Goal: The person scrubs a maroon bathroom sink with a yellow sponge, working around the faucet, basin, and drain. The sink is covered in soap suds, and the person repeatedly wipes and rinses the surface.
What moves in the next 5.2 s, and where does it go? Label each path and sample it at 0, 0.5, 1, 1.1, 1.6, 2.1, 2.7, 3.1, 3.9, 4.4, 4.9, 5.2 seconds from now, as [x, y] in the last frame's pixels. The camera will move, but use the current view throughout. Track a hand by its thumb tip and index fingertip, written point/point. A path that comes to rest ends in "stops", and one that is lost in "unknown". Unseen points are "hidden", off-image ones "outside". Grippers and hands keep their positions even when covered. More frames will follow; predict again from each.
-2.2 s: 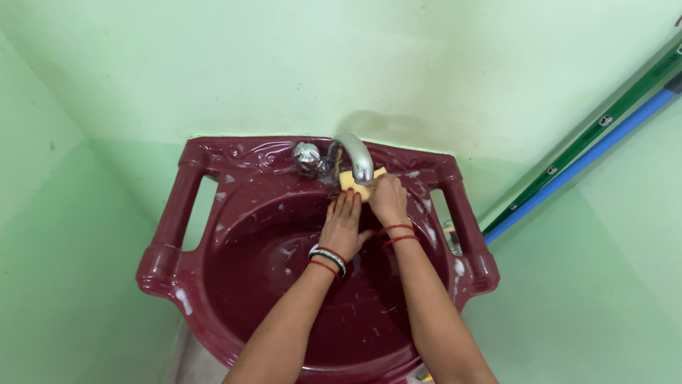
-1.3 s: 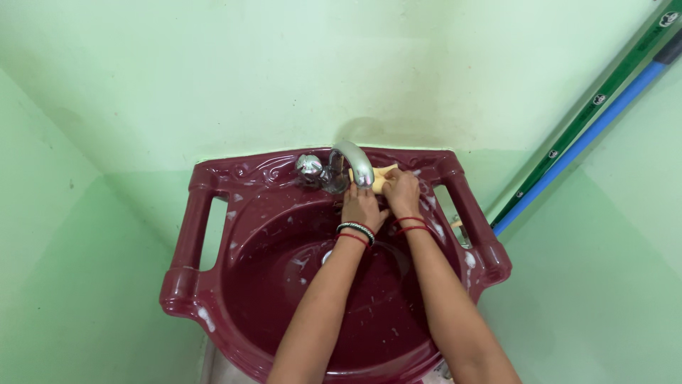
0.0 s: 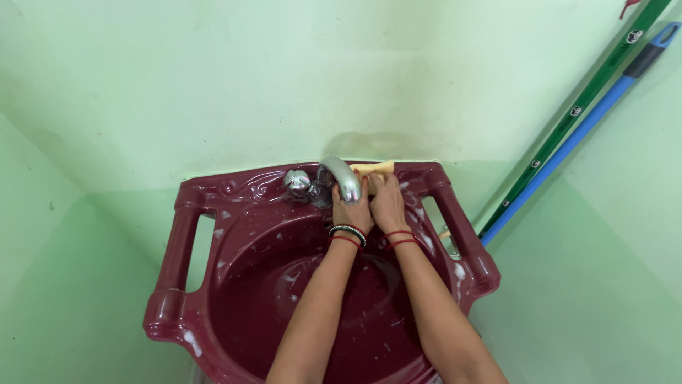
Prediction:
yellow sponge: [372, 173] [395, 170] [393, 176] [392, 176] [404, 170] [401, 165] [381, 168] [381, 181] [405, 172] [416, 168] stops
left hand: [369, 203]/[362, 177] [384, 194]/[387, 172] [387, 202]/[386, 180] [387, 202]/[385, 180] [395, 192]/[397, 173] [396, 191]/[394, 168] [379, 194]/[374, 173] [377, 204]/[374, 184] [397, 200]/[397, 175] [405, 189]/[408, 171] [403, 192]/[404, 182] [405, 191]/[409, 176]
right hand: [376, 191]/[373, 174] [393, 190]/[398, 169] [397, 193]/[394, 177] [396, 192]/[393, 177] [404, 188]/[408, 170] [405, 187]/[402, 165] [389, 186]/[381, 171] [386, 189]/[385, 182] [406, 182]/[407, 175] [417, 187]/[418, 170] [415, 184]/[415, 186] [417, 184]/[417, 182]

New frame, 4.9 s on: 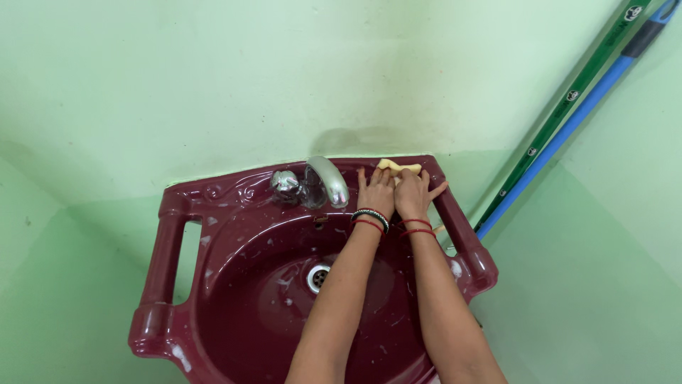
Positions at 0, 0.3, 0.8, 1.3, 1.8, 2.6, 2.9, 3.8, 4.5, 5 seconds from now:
yellow sponge: [399, 170] [402, 168] [425, 156] [429, 164] [428, 177] [428, 172] [431, 179] [448, 204] [465, 236] [474, 253]
left hand: [390, 189]/[390, 178] [391, 187]/[395, 172] [412, 173]/[417, 163] [419, 178]/[424, 169] [421, 190]/[428, 185] [421, 179]/[422, 180] [422, 184]/[422, 187] [437, 220]/[432, 216] [452, 247]/[449, 251] [454, 261]/[454, 258]
right hand: [401, 179]/[401, 182] [403, 180]/[403, 177] [421, 170]/[430, 155] [435, 171]/[435, 166] [439, 188]/[444, 176] [435, 180]/[437, 166] [441, 186]/[444, 176] [452, 214]/[452, 202] [476, 248]/[472, 234] [479, 264]/[481, 251]

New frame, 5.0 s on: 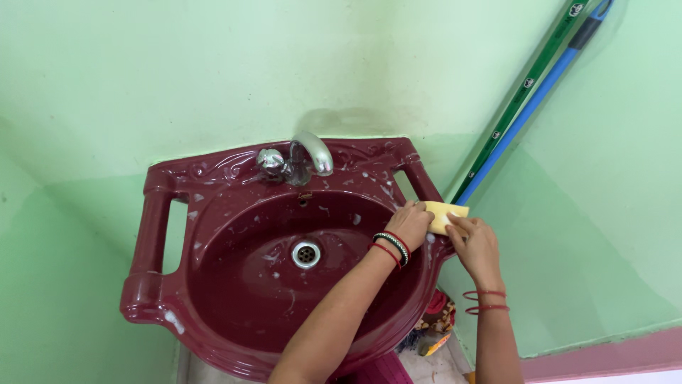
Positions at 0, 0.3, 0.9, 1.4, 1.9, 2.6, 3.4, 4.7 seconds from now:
yellow sponge: [444, 218] [455, 233] [456, 235] [435, 258] [437, 243] [417, 207] [368, 173] [421, 234]
left hand: [427, 226]/[427, 225] [434, 238]/[430, 233] [435, 231]/[437, 226] [423, 261]/[422, 247] [425, 246]/[423, 232] [409, 219]/[407, 218] [360, 196]/[359, 172] [420, 225]/[411, 218]
right hand: [449, 227]/[451, 215] [451, 246]/[459, 233] [449, 248]/[461, 239] [441, 270]/[446, 263] [441, 256]/[448, 246] [416, 227]/[417, 214] [370, 175]/[380, 181] [412, 246]/[423, 226]

